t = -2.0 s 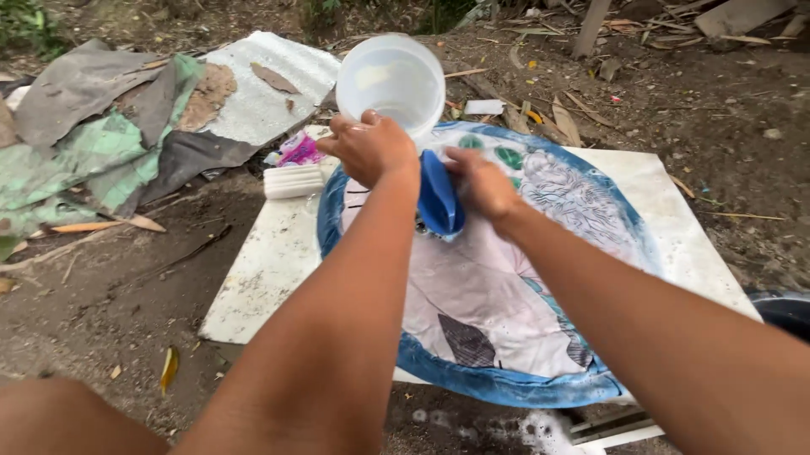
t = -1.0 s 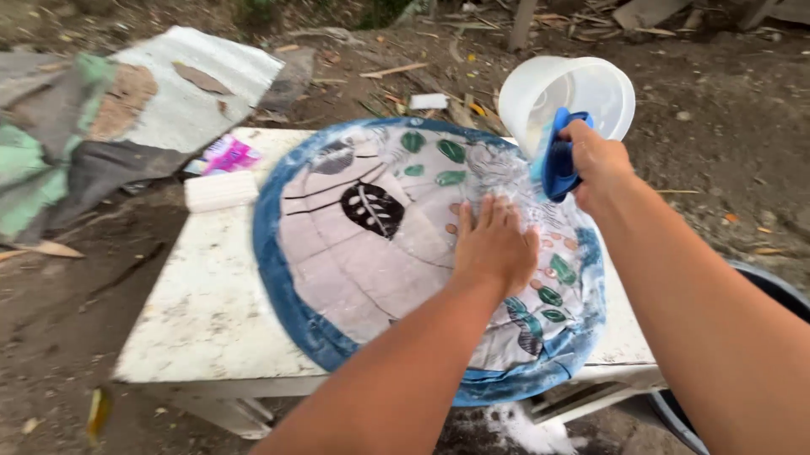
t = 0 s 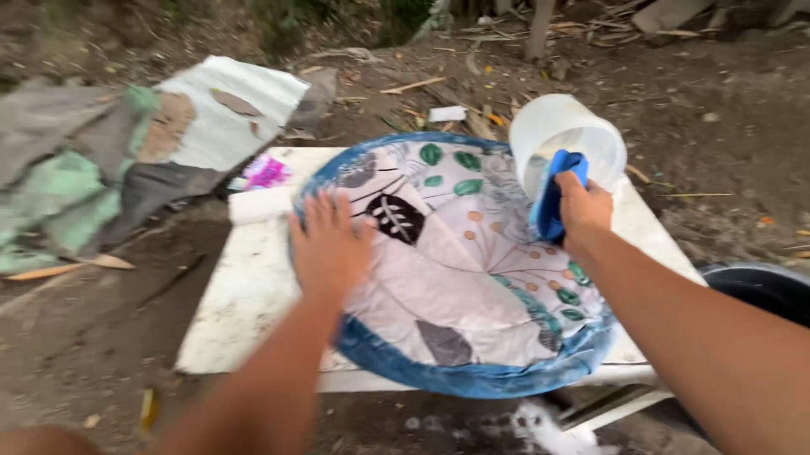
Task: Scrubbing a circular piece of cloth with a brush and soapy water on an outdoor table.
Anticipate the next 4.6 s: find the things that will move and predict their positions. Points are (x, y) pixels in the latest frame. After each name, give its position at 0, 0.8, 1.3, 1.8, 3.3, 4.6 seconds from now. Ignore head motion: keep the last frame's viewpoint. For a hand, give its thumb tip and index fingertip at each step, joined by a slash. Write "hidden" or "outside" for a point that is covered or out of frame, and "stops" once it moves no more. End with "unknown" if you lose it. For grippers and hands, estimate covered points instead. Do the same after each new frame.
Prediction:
round cloth with blue border: (453, 263) (449, 263) (439, 241) stops
blue scrub brush: (556, 196) (548, 207) (546, 216) (518, 246) (487, 239) (487, 239)
translucent plastic water dipper: (566, 148) (542, 163) (516, 172) (448, 143) (705, 346) (792, 260)
left hand: (372, 225)/(337, 192) (554, 296)/(490, 239) (531, 207)/(452, 191) (440, 187)/(417, 187) (687, 284)/(678, 241) (615, 289)/(589, 244)
right hand: (559, 175)/(556, 180) (550, 190)/(553, 189) (541, 202)/(540, 194) (529, 222)/(536, 195) (679, 353)/(707, 312) outside

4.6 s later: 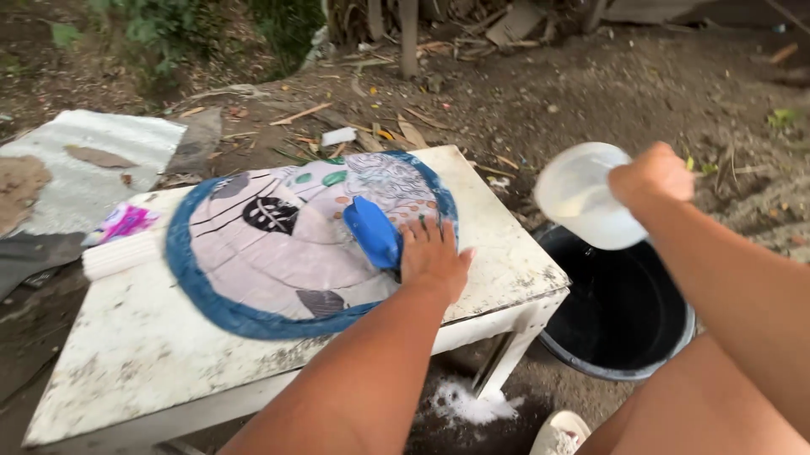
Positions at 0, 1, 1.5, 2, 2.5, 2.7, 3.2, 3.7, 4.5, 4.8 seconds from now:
blue scrub brush: (372, 233) (281, 216) (317, 245) (317, 245) (317, 245) (317, 245) (317, 245) (317, 245) (335, 233) (302, 252)
translucent plastic water dipper: (592, 196) (358, 119) (279, 88) (161, 174) (117, 201) (131, 205) (357, 110) (640, 214) (546, 326) (546, 326)
left hand: (469, 248)/(444, 215) (288, 228)/(264, 228) (280, 171)/(277, 171) (197, 195)/(225, 210) (129, 195)/(156, 237) (132, 200)/(157, 242) (357, 140)/(336, 146) (587, 197)/(577, 174) (302, 186)/(296, 203) (256, 222)/(260, 230)
right hand: (630, 173)/(649, 169) (387, 153)/(389, 153) (294, 146)/(296, 141) (240, 197)/(263, 191) (161, 230)/(181, 144) (190, 238)/(181, 215) (385, 160)/(398, 152) (618, 230)/(623, 244) (325, 205)/(349, 205) (281, 238)/(332, 183)

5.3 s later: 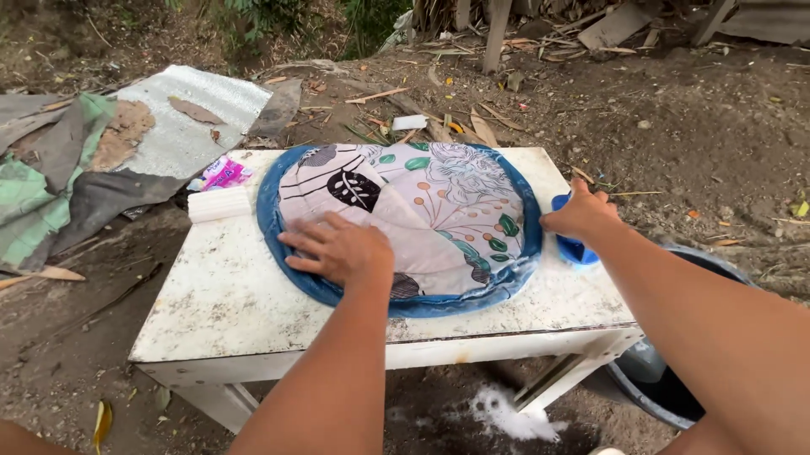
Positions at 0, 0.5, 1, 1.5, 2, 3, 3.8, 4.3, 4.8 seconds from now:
round cloth with blue border: (400, 225) (393, 226) (406, 223) (406, 147) (392, 196) (373, 196) (383, 198) (389, 212) (393, 221)
blue scrub brush: (572, 233) (505, 223) (505, 223) (505, 223) (505, 223) (505, 223) (505, 223) (505, 223) (473, 182)
left hand: (365, 228)/(321, 218) (375, 232)/(326, 212) (386, 233)/(334, 208) (387, 146)/(402, 162) (338, 209)/(360, 213) (339, 190)/(299, 195) (419, 233)/(373, 202) (394, 226)/(384, 216) (391, 239)/(388, 234)
right hand: (541, 223)/(580, 180) (493, 183)/(507, 172) (477, 178)/(493, 173) (373, 6)/(383, 7) (336, 199)/(334, 191) (401, 172)/(400, 187) (452, 115)/(470, 102) (466, 191)/(466, 180) (494, 192)/(535, 167)

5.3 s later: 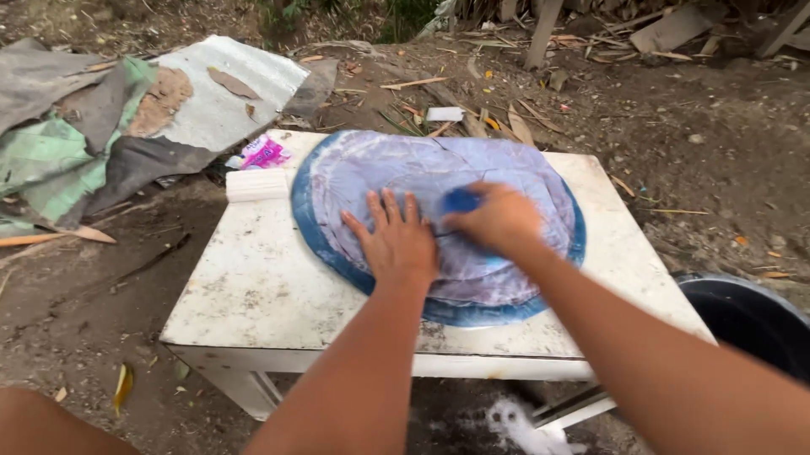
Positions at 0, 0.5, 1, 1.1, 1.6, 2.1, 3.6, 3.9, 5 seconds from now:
blue scrub brush: (471, 215) (446, 235) (522, 253) (523, 259) (497, 321) (523, 338) (649, 263) (644, 253) (522, 232)
left hand: (426, 221)/(407, 192) (420, 227)/(405, 198) (421, 225)/(406, 198) (419, 226)/(404, 198) (424, 230)/(411, 211) (429, 241)/(429, 225) (478, 250)/(460, 215) (475, 248)/(460, 214) (471, 241)/(455, 211)
right hand: (446, 226)/(472, 192) (437, 238)/(463, 201) (494, 230)/(524, 199) (507, 226)/(542, 201) (478, 252)/(515, 227) (477, 260)/(511, 222) (530, 243)/(556, 216) (529, 241)/(552, 210) (490, 233)/(522, 201)

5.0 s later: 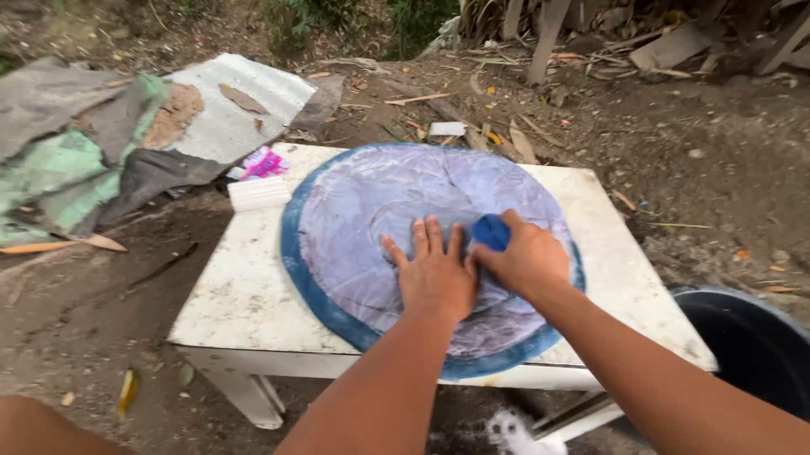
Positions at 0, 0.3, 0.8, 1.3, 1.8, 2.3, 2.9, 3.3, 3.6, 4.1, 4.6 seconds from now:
round cloth with blue border: (433, 255) (430, 254) (432, 255) (471, 251) (471, 251) (471, 251) (471, 251) (471, 251) (462, 252) (463, 248) (455, 247)
blue scrub brush: (495, 241) (552, 217) (558, 276) (567, 222) (529, 201) (496, 216) (563, 227) (560, 231) (595, 236) (545, 275) (512, 252)
left hand: (470, 253)/(455, 223) (467, 257)/(452, 224) (448, 265)/(455, 236) (477, 254)/(463, 222) (478, 255)/(456, 216) (462, 249)/(438, 213) (456, 246)/(430, 213) (455, 247)/(429, 215) (453, 249)/(428, 215) (466, 245)/(451, 208) (481, 256)/(466, 221)
right hand: (490, 246)/(521, 216) (527, 195)/(558, 210) (536, 261)/(569, 288) (528, 233)/(564, 207) (502, 210)/(535, 190) (484, 230)/(512, 204) (535, 239)/(567, 207) (533, 242)/(565, 219) (565, 222)/(595, 240) (518, 291)/(562, 260) (502, 259)/(539, 231)

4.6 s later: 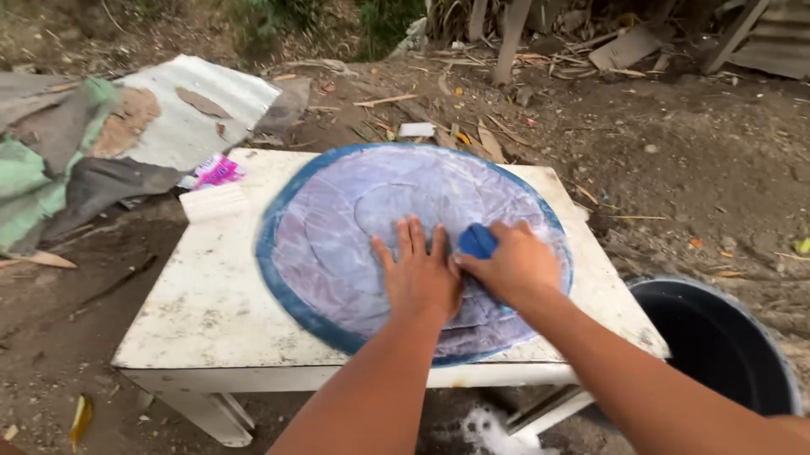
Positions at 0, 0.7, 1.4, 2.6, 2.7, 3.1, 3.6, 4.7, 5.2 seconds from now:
round cloth with blue border: (415, 250) (415, 250) (415, 250) (415, 250) (415, 250) (415, 250) (415, 250) (415, 250) (437, 245)
blue scrub brush: (483, 252) (539, 217) (496, 216) (540, 235) (488, 257) (518, 235) (487, 230) (490, 201) (542, 235)
right hand: (475, 259)/(509, 229) (515, 225)/(555, 206) (469, 226)/(498, 200) (512, 245)/(547, 227) (476, 269)/(509, 243) (494, 248)/(533, 225) (464, 241)/(499, 214) (470, 211)/(498, 184) (513, 226)/(555, 236)

